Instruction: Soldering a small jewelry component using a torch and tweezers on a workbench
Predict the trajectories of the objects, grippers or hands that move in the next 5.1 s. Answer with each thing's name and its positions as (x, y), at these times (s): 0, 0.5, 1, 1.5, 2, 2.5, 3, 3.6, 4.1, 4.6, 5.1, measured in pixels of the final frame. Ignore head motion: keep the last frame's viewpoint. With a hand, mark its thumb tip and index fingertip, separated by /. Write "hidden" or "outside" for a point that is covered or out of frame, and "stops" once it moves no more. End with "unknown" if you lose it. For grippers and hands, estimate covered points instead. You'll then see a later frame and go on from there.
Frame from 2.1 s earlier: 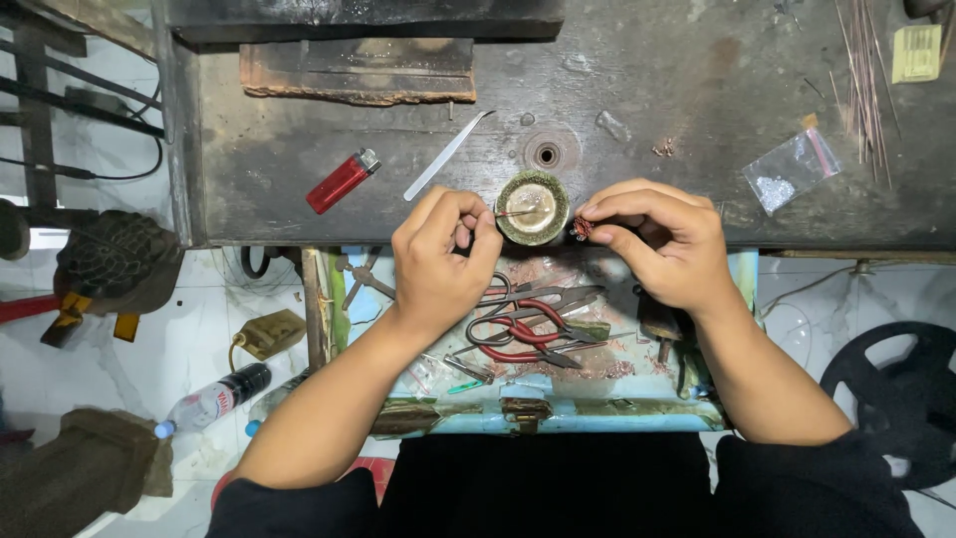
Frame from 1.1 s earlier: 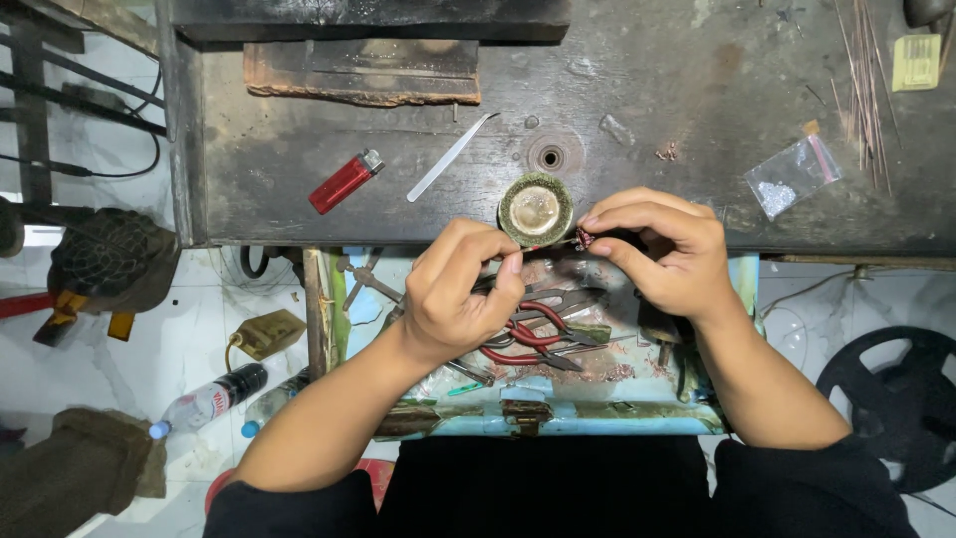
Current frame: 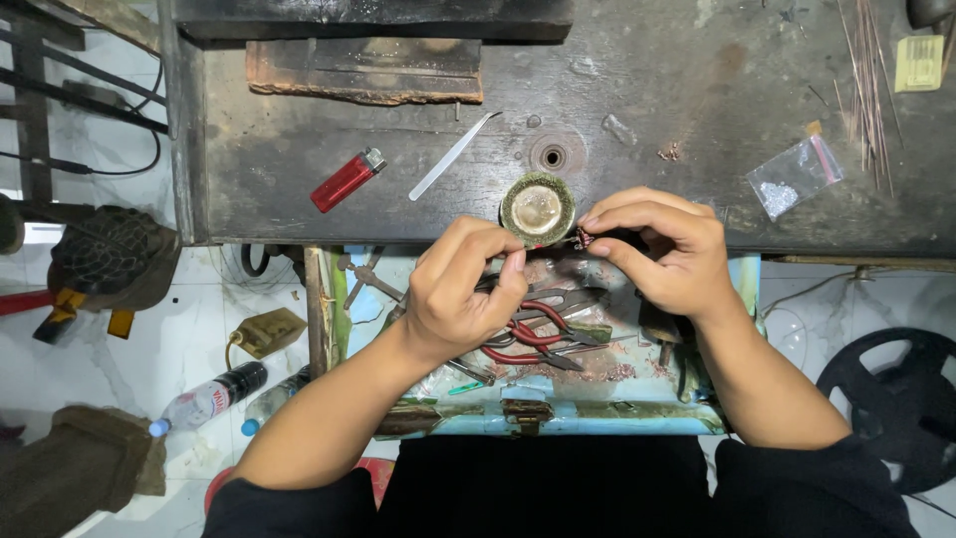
small copper jewelry piece: (584, 238) (583, 236) (586, 221) (605, 171) (598, 90) (616, 104) (620, 106) (638, 62) (649, 111) (668, 202) (667, 224)
thin red-ended applicator stick: (541, 247) (517, 234) (522, 211) (511, 207) (509, 205) (509, 205) (509, 205) (509, 205) (509, 205) hidden hidden
left hand: (517, 248)/(520, 249) (503, 229)/(506, 232) (492, 213)/(489, 210) (487, 213)/(489, 206) (444, 176)/(448, 171) (444, 177)/(445, 170) (442, 176)/(446, 171) (442, 176)/(443, 171) (457, 163)/(456, 157) (656, 220)/(670, 241) (654, 234)/(665, 256)
right hand: (584, 240)/(587, 233) (582, 239)/(588, 232) (585, 225)/(594, 219) (610, 185)/(624, 169) (602, 103)/(662, 68) (621, 109)/(723, 78) (625, 107)/(736, 77) (633, 67)/(786, 22) (645, 115)/(746, 89) (633, 192)/(671, 170) (636, 229)/(673, 199)

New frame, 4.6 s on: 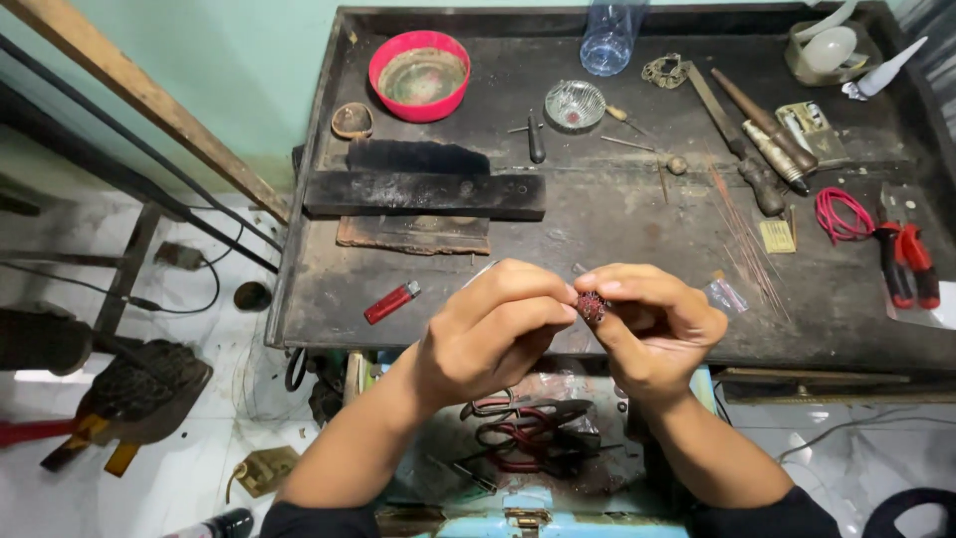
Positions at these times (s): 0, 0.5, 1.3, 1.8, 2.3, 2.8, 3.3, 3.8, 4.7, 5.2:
small copper jewelry piece: (590, 306) (590, 318) (589, 325) stops
left hand: (571, 305)/(576, 314) (568, 311)/(576, 322) (572, 318)/(576, 326) (573, 319)/(576, 331) stops
right hand: (580, 308)/(602, 296) (583, 329)/(604, 312) (580, 337)/(603, 316) (580, 340)/(604, 318) (579, 332)/(604, 323) stops

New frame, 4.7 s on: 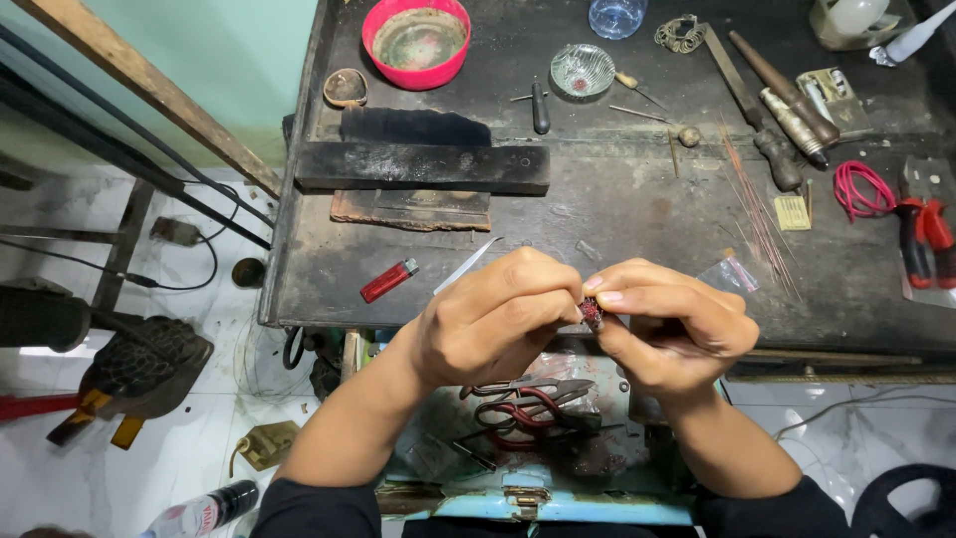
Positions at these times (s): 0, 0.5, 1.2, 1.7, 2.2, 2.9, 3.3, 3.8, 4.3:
small copper jewelry piece: (590, 311) (590, 309) (590, 306) (590, 302) (593, 301) (597, 301) (598, 297) (595, 282) (596, 250)
left hand: (565, 299)/(578, 313) (567, 300)/(575, 312) (565, 294)/(579, 310) (571, 290)/(581, 306) (572, 288)/(578, 302) (575, 293)/(582, 301) (577, 291)/(579, 293) (552, 258)/(547, 259) (569, 266)/(574, 270)
right hand: (585, 306)/(604, 305) (584, 309)/(606, 305) (585, 305)/(607, 301) (584, 302)/(605, 298) (585, 304)/(605, 291) (599, 324)/(617, 294) (593, 313)/(615, 286) (583, 289)/(607, 276) (591, 267)/(611, 236)

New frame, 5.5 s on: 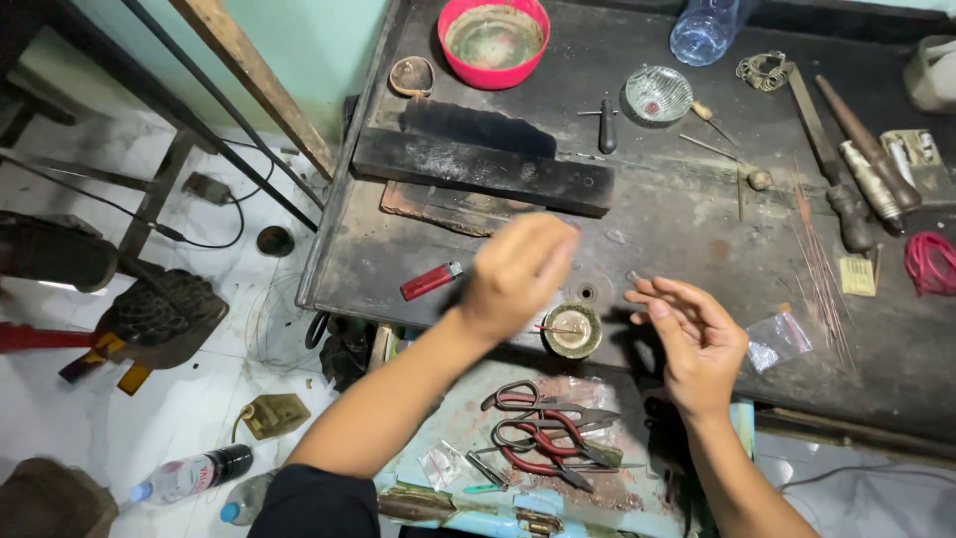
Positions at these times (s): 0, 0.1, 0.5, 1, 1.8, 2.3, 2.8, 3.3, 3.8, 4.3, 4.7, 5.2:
small copper jewelry piece: (574, 227) (530, 188) (413, 146) (391, 140) (467, 157) (492, 168) (487, 169) (491, 159) (495, 161) (486, 161) (483, 167) (479, 167)
long black block: (482, 172) (482, 172) (482, 172) (482, 172) (562, 198) (583, 200) (583, 202) (583, 196) (592, 197) (586, 192) stops
left hand: (569, 237)/(572, 235) (526, 199)/(528, 199) (409, 160)/(412, 156) (388, 147)/(390, 146) (461, 170)/(465, 168) (485, 181)/(488, 181) (480, 179)/(484, 180) (485, 170)/(488, 174) (490, 171)/(492, 172) (479, 170)/(484, 171) (476, 177)/(482, 174) (470, 177)/(476, 174)
right hand: (652, 302)/(655, 283) (661, 298)/(663, 279) (661, 291)/(663, 278) (612, 225)/(640, 193) (674, 238)/(719, 203) (694, 234)/(740, 204) (698, 238)/(743, 207) (691, 234)/(731, 199) (719, 239)/(747, 198) (756, 224)/(791, 197) (728, 191)/(753, 184) (731, 153)/(723, 144)

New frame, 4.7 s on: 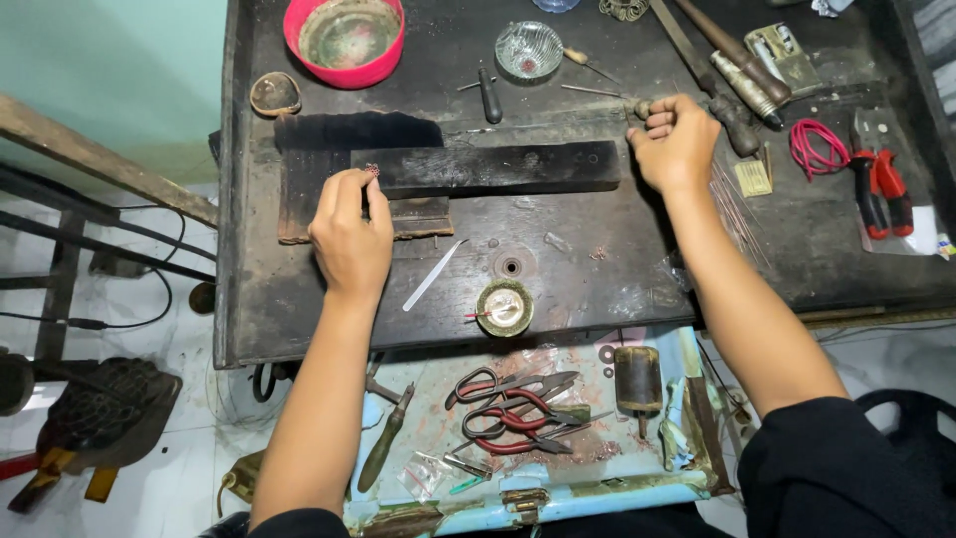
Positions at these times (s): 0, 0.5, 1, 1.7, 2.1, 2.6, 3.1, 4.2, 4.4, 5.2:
small copper jewelry piece: (372, 170) (368, 171) (367, 171) (366, 171) (365, 172) (364, 171) (365, 168) (429, 160) (431, 162) hidden
short metal rod: (592, 90) (593, 86) (629, 155) (577, 207) (592, 195) (605, 193) stops
left hand: (368, 183)/(372, 178) (362, 185)/(367, 180) (364, 182)/(367, 184) (364, 182)/(368, 183) (364, 183)/(366, 184) (363, 182)/(365, 183) (365, 185)/(371, 175) (430, 178)/(431, 171) (440, 175)/(431, 167) (446, 173)/(442, 171)
right hand: (628, 127)/(648, 114) (620, 89)/(610, 83) (651, 177)/(653, 164) (597, 221)/(588, 212) (603, 201)/(613, 189) (615, 191)/(629, 174) (620, 199)/(629, 182) (643, 344)/(645, 334) stops

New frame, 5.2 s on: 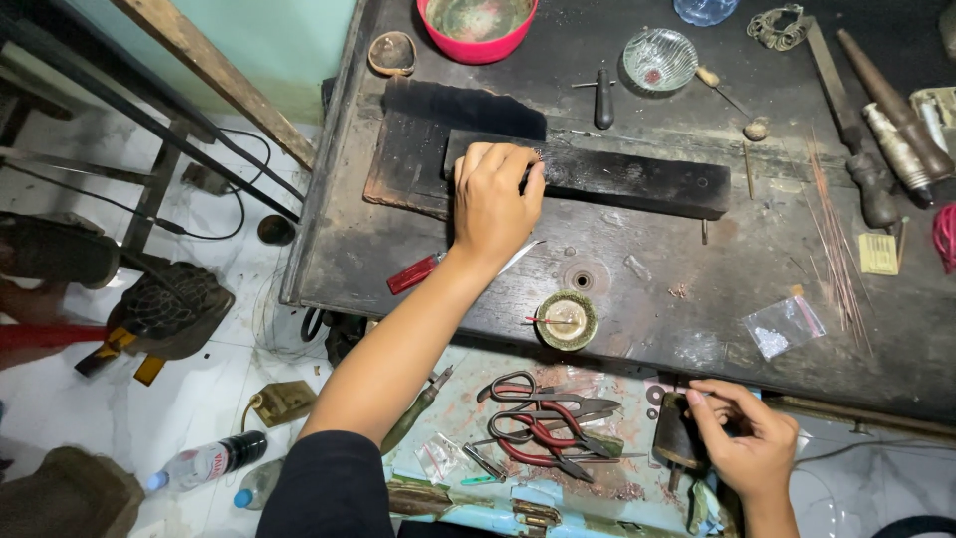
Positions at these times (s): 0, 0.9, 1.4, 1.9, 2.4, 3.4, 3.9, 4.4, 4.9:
left hand: (539, 168)/(536, 165) (539, 170)/(527, 151) (534, 167)/(524, 153) (534, 167)/(524, 154) (532, 164)/(523, 155) (464, 233)/(465, 220) (472, 334)/(481, 313) (492, 341)/(501, 317) (470, 333)/(476, 327)
right hand: (695, 392)/(698, 384) (692, 393)/(695, 383) (687, 391)/(690, 384) (685, 391)/(688, 382) (685, 390)/(690, 383) (693, 390)/(694, 383) (693, 389)/(694, 382) (696, 386)/(694, 380) (718, 397)/(713, 403)

